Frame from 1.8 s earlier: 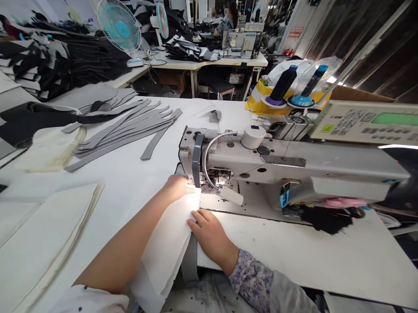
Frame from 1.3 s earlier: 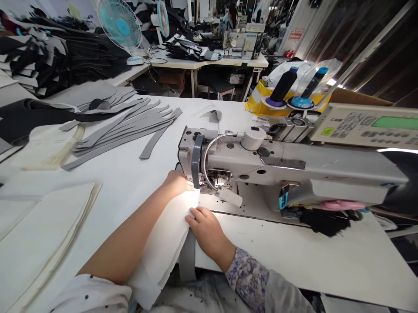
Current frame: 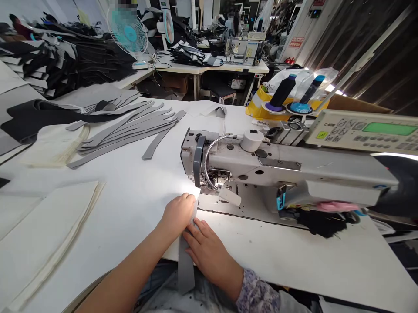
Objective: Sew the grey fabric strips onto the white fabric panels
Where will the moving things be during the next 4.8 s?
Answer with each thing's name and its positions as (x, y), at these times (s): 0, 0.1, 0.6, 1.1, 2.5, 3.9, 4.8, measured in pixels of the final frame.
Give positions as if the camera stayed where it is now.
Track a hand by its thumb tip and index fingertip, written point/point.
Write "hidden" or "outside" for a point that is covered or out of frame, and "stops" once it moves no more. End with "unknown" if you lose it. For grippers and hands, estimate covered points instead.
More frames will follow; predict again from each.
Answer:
grey fabric strip: (187, 243) (188, 243) (190, 232) (192, 210) (194, 203) (214, 117) (214, 117)
white fabric panel: (163, 198) (163, 198) (167, 188) (170, 179) (205, 121) (206, 109) (206, 109)
grey fabric strip: (161, 136) (161, 136) (161, 136) (161, 136) (161, 136) (161, 136) (180, 252)
left hand: (187, 204)/(190, 207) (188, 201)/(192, 204) (186, 204)/(191, 206) (186, 200)/(188, 202) (188, 195)/(194, 196) unknown
right hand: (186, 249)/(183, 232) (187, 246)/(183, 227) (189, 234)/(186, 220) (186, 236)/(186, 221) (193, 218)/(190, 213) (196, 212)/(190, 201) (187, 259)/(179, 248)

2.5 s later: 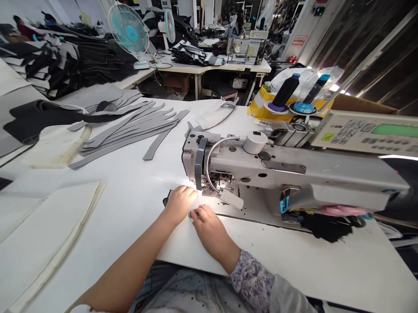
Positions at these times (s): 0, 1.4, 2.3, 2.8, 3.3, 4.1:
grey fabric strip: (195, 204) (216, 117) stops
white fabric panel: (206, 122) (207, 110) (207, 110) (207, 110) (207, 110) hidden
grey fabric strip: (161, 136) (161, 136) (181, 255) (187, 253) (182, 247) (176, 262)
right hand: (193, 220)/(191, 215) (197, 214)/(191, 203) (188, 262)/(180, 251) (191, 252)/(185, 244) (190, 239)/(183, 232) (191, 246)/(185, 233)

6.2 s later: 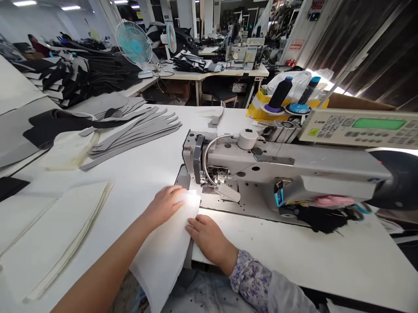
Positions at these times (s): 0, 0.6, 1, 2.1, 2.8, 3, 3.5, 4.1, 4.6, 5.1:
grey fabric strip: (189, 254) (187, 254) (187, 252) (186, 248) (186, 248) (188, 245) (190, 235) (193, 211) (195, 207) (195, 202)
white fabric panel: (167, 246) (166, 241) (166, 240) (167, 234) (167, 202) (167, 198) (168, 193) (169, 184) (172, 176) (177, 172)
left hand: (183, 204)/(184, 201) (187, 192)/(182, 192) unknown
right hand: (190, 232)/(187, 230) (192, 226)/(186, 216) (192, 221)/(188, 216) (193, 210)/(189, 205) (188, 248)/(186, 240) (190, 244)/(186, 236) (191, 233)/(186, 220) (186, 240)/(186, 226) (188, 236)/(188, 224) (191, 222)/(191, 216)

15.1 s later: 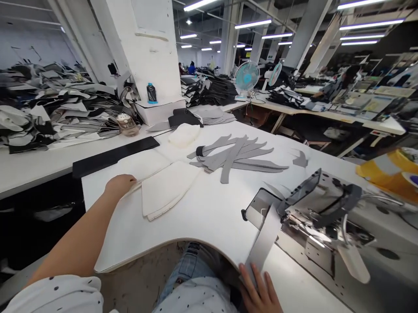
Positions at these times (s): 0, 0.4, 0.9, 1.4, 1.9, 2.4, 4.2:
grey fabric strip: (263, 246) (263, 247) (267, 243) (280, 250) (265, 277) (265, 274) hidden
white fabric panel: (140, 167) (175, 167) (201, 180) (238, 198) (248, 245) (245, 243) (240, 236)
left hand: (141, 179)/(134, 187) (156, 180)/(158, 174) unknown
right hand: (248, 294)/(236, 283) (247, 299)/(238, 283) (252, 296)/(242, 281) (287, 265)/(280, 244) (273, 260)/(263, 251) (268, 252)/(263, 248) unknown

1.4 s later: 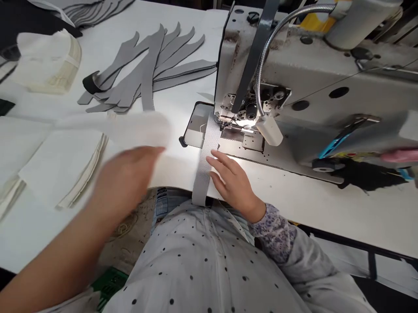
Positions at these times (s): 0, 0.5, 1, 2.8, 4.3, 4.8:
grey fabric strip: (204, 165) (202, 191) (201, 189) hidden (203, 181) (205, 174)
white fabric panel: (138, 135) (180, 176) (178, 176) (175, 170) (178, 132) (177, 127)
left hand: (162, 166)/(174, 153) (196, 144)/(197, 139) (203, 134)/(198, 128) (207, 129)/(205, 127) (201, 145)/(203, 151) (195, 149)/(202, 150)
right hand: (214, 174)/(202, 160) (207, 174)/(199, 171) (202, 169)/(198, 169) unknown

